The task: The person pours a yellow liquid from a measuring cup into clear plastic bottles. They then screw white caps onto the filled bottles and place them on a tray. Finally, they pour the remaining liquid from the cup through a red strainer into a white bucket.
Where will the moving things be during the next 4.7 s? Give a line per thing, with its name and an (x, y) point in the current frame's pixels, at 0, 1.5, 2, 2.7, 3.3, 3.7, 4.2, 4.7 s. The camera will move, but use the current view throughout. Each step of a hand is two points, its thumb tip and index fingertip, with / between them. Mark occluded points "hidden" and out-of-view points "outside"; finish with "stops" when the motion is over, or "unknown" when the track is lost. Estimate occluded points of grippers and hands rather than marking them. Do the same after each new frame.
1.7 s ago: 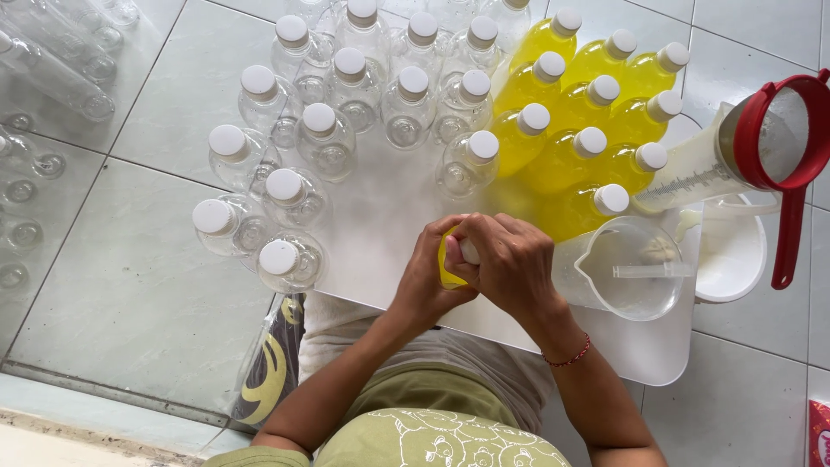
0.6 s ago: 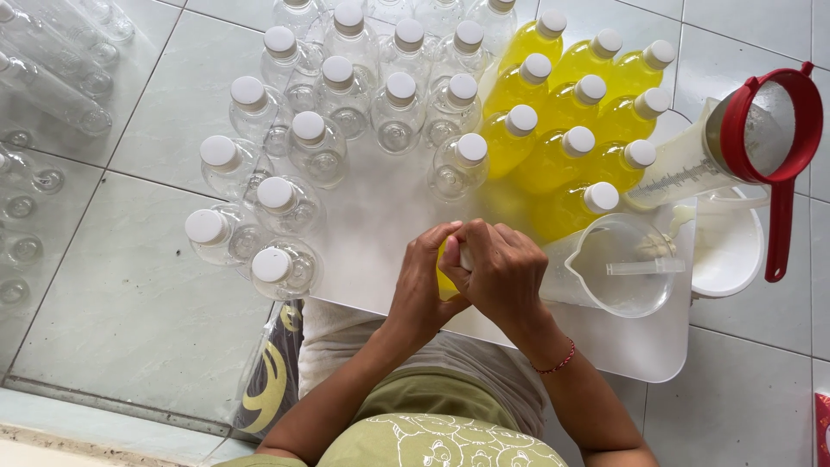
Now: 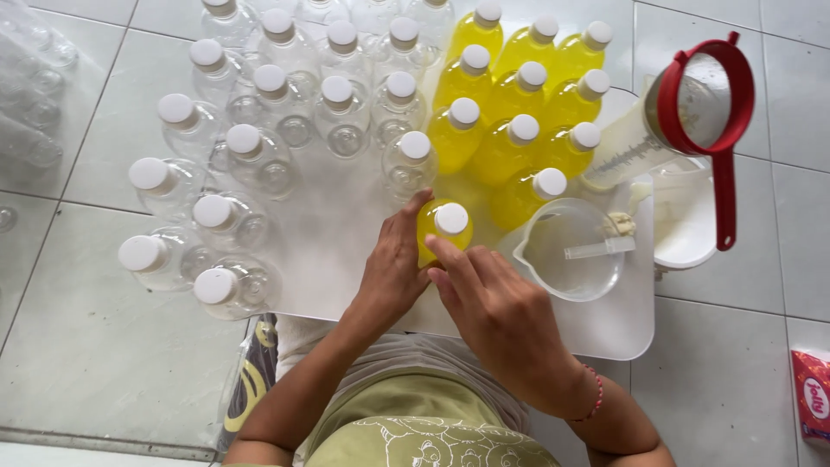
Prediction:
white-capped bottle of yellow liquid: (444, 228) (498, 205) (496, 195) stops
wide clear plastic jug: (571, 250) (571, 250) (558, 266) (575, 257) (609, 272) stops
red mesh strainer: (707, 100) (707, 100) (707, 100) (707, 100) (660, 128) (665, 131) (682, 174) (675, 204)
left hand: (438, 265)/(426, 194) (490, 236)/(495, 178) (494, 246)/(488, 191) (537, 259)/(532, 211) (567, 253)/(585, 233) (569, 237)/(590, 222) (612, 247)/(602, 269) (569, 263)/(581, 275)
right hand: (439, 272)/(435, 238) (562, 201)/(554, 178) (566, 234)/(566, 214) (603, 233)/(615, 203) (633, 215)/(676, 192) (643, 220)/(670, 180) (572, 289)/(596, 264) (693, 201)/(690, 191)

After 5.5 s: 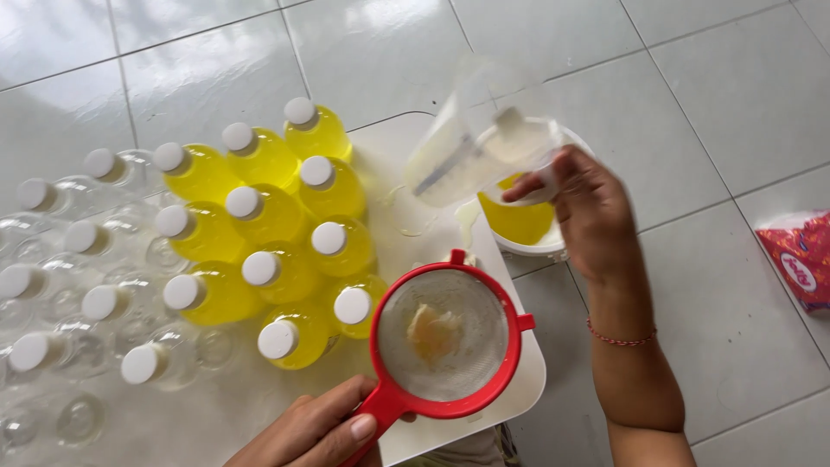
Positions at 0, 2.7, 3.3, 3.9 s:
red mesh strainer: (445, 340) (419, 360) (438, 346) (445, 339)
tall clear measuring cup: (477, 136) (485, 187) (534, 174) (578, 161)
left hand: (366, 420)/(406, 420) (349, 441)/(359, 427) (362, 419)/(371, 412) (368, 413)/(390, 410)
right hand: (568, 163)/(549, 173) (502, 206)/(504, 221) (569, 185)/(556, 194) (659, 135)/(655, 171)

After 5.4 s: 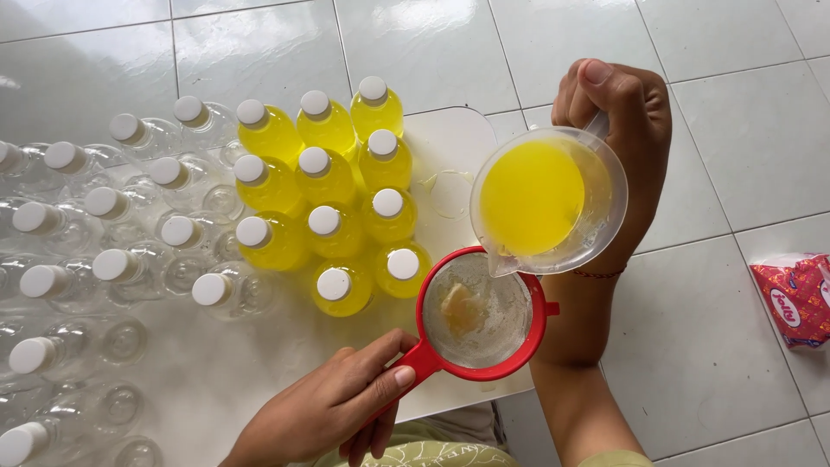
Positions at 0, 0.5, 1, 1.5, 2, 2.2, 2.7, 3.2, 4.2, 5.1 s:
tall clear measuring cup: (547, 200) (547, 211) (564, 229) (562, 227) (554, 224) (552, 222) (551, 222) (544, 221) (538, 221) (538, 227)
left hand: (410, 371)/(426, 382) (417, 371)/(422, 389) (425, 375)/(437, 388) stops
right hand: (596, 73)/(596, 142) (608, 89)/(609, 161) (638, 117)/(628, 186) (616, 118)/(622, 179) (596, 112)/(613, 173) (590, 114)/(607, 174) (579, 122)/(592, 177) (568, 138)/(584, 185) (552, 139)/(584, 190) (551, 145)/(576, 193)

